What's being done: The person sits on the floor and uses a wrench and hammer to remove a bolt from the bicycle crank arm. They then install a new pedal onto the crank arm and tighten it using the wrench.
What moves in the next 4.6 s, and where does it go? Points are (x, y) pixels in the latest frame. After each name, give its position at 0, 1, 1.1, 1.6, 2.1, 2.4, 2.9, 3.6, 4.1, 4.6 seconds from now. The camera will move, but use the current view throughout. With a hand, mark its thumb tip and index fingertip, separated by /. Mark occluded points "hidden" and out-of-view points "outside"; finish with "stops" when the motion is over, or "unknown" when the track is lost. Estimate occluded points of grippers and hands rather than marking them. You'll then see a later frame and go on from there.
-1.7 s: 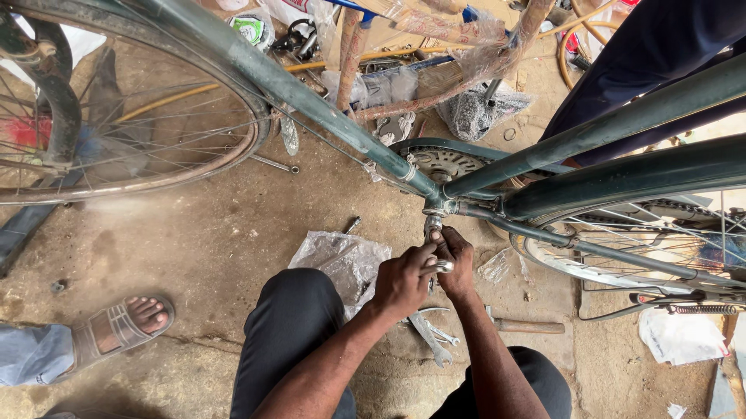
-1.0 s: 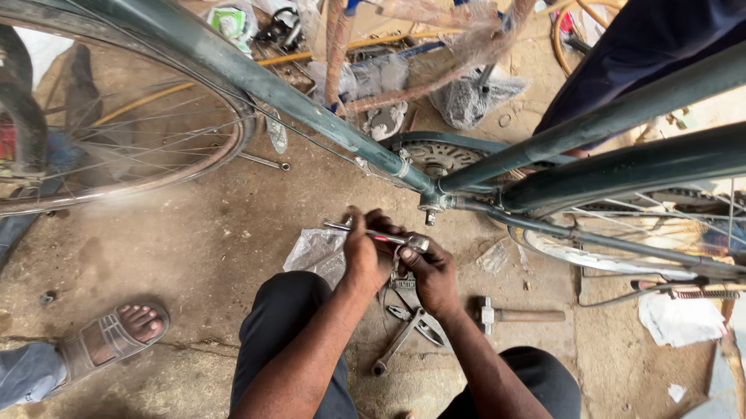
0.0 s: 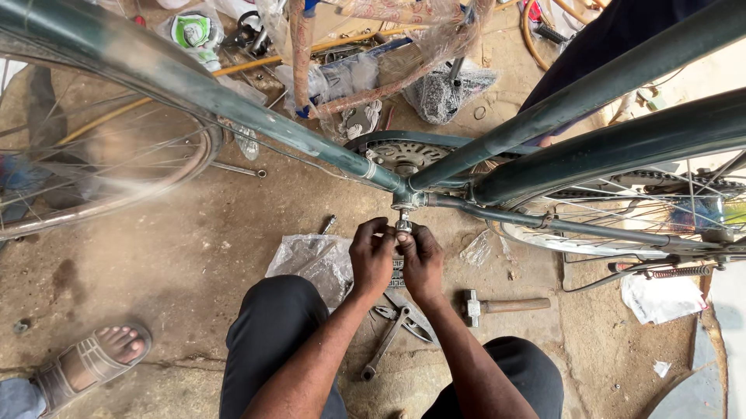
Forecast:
small steel cotter pin bolt: hidden hidden hidden hidden hidden (402, 259) (407, 264) (413, 263) (423, 255) (444, 227)
left hand: (391, 231)/(386, 223) (389, 242)/(385, 231) (388, 242)/(383, 232) (398, 261)/(395, 261) (411, 262)/(410, 265) (400, 258)/(400, 262) (399, 254)/(400, 256) (405, 257)/(412, 257) (401, 251)/(407, 254) (379, 228)/(412, 231)
right hand: (402, 232)/(399, 230) (419, 234)/(422, 225) (424, 244)/(427, 237) (419, 272)/(424, 270) (415, 279)/(417, 269) (409, 266)/(406, 264) (405, 264)/(402, 264) (420, 265)/(418, 260) (427, 259)/(427, 254) (452, 233)/(449, 227)

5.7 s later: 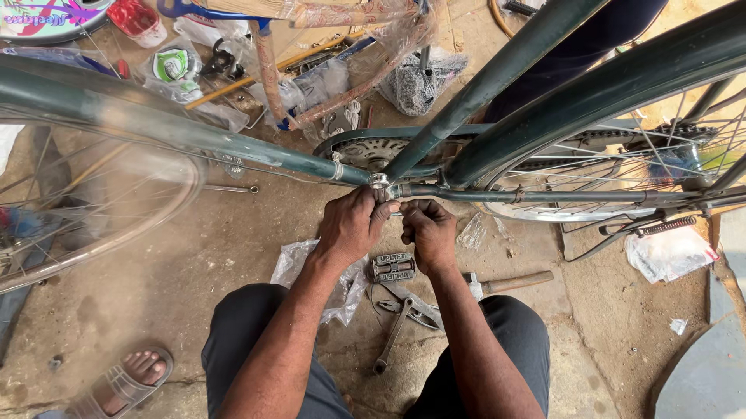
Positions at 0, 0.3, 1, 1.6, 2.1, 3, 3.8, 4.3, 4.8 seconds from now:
chrome crank arm: (380, 193) (383, 194) (390, 189) (389, 191) (399, 198) (399, 190) (398, 187) (405, 187) (422, 188)
wooden-handled hammer: (507, 284) (507, 284) (507, 284) (507, 284) (513, 285) (462, 291) (486, 256) (447, 266) (437, 263)
left hand: (395, 203)/(377, 206) (398, 205)/(380, 205) (399, 203)/(384, 203) (402, 200)/(388, 199) (407, 212)/(389, 210) (406, 207)/(395, 206) (413, 198)/(396, 197) (419, 197)/(399, 195) (426, 200)/(406, 201)
right hand: (407, 206)/(406, 210) (398, 204)/(397, 207) (385, 221)/(392, 213) (387, 227)/(399, 227) (476, 286)/(481, 277) (446, 283)/(450, 283) (473, 245)/(479, 243) (438, 256)/(446, 242) (433, 251)/(436, 247)

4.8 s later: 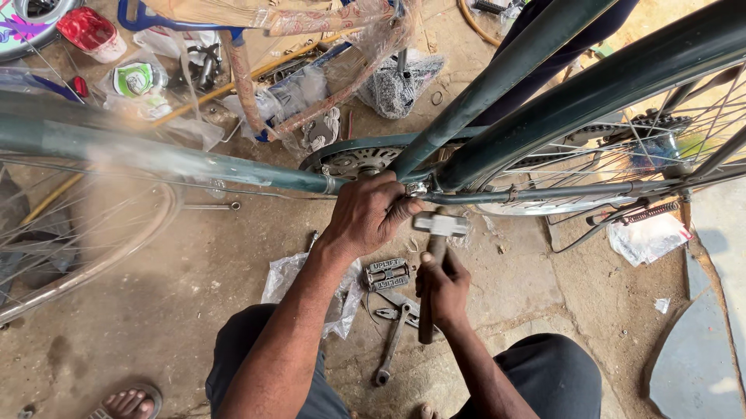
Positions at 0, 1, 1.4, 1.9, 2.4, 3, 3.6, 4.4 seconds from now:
chrome crank arm: (413, 193) (418, 198) (419, 209) (420, 217) (422, 215) (415, 219) (418, 217) (409, 219)
wooden-handled hammer: (432, 268) (446, 274) (437, 282) (513, 279) (476, 274) stops
left hand: (419, 206)/(396, 207) (416, 198)/(405, 205) (429, 185)/(425, 195) (475, 223)/(469, 231) (457, 206)/(458, 213) (458, 215)/(459, 224) (461, 214)/(469, 219) (470, 209)/(472, 210)
right hand: (426, 254)/(427, 249) (441, 252)/(439, 254) (427, 264)/(427, 257) (518, 254)/(519, 258) (479, 249)/(479, 254) (473, 251)/(472, 255) (472, 251)/(469, 252) (479, 250)/(474, 246)

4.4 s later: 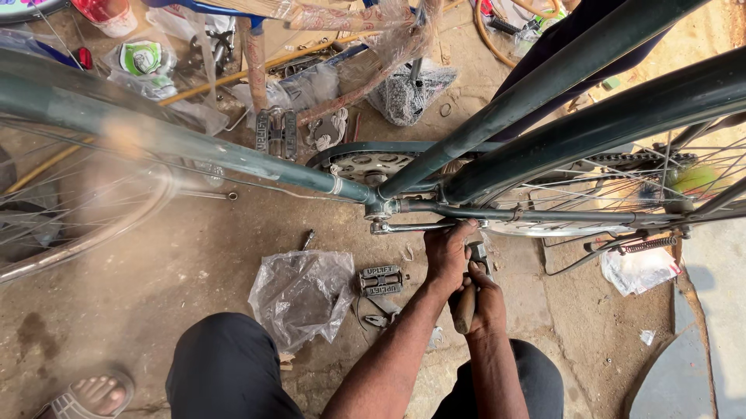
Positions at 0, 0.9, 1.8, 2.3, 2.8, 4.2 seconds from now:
chrome crank arm: (417, 227) (389, 228) (415, 225) stops
wooden-handled hammer: (470, 290) (435, 289) (401, 341) stops
left hand: (471, 224)/(473, 225) (455, 222)/(463, 230) (358, 260)/(357, 268) (367, 259)/(361, 258) (363, 214)/(365, 214) (378, 195)/(397, 195)
right hand: (475, 266)/(470, 261) (423, 287)/(449, 244) (418, 295)/(424, 284) (329, 199)/(342, 168) (331, 207)/(354, 170) (412, 208)/(407, 202)

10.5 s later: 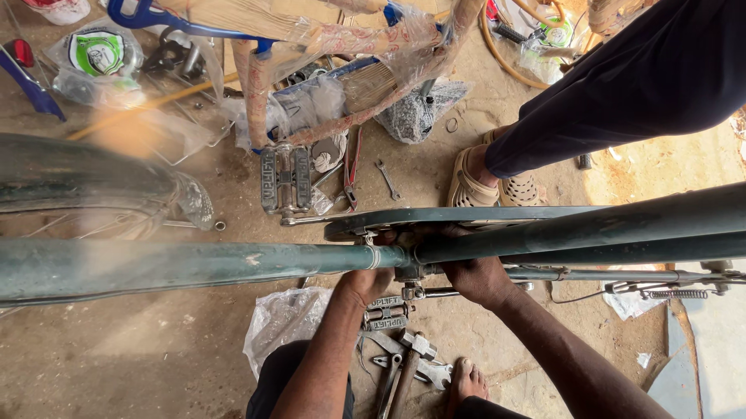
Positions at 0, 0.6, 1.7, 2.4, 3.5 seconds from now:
grey pedal with crank: (286, 179) (286, 179) (396, 112) (396, 136) (396, 136)
long slim metal wrench: (328, 175) (328, 175) hidden (329, 181) (279, 284)
left hand: (383, 239)/(396, 238) (364, 247)/(367, 255) (392, 179)/(403, 170) (325, 192)/(318, 178) (247, 305)/(248, 290)
right hand: (432, 253)/(424, 236) (430, 248)/(426, 236) (437, 279)/(439, 256) (444, 297)/(438, 275) (434, 281)/(429, 250)

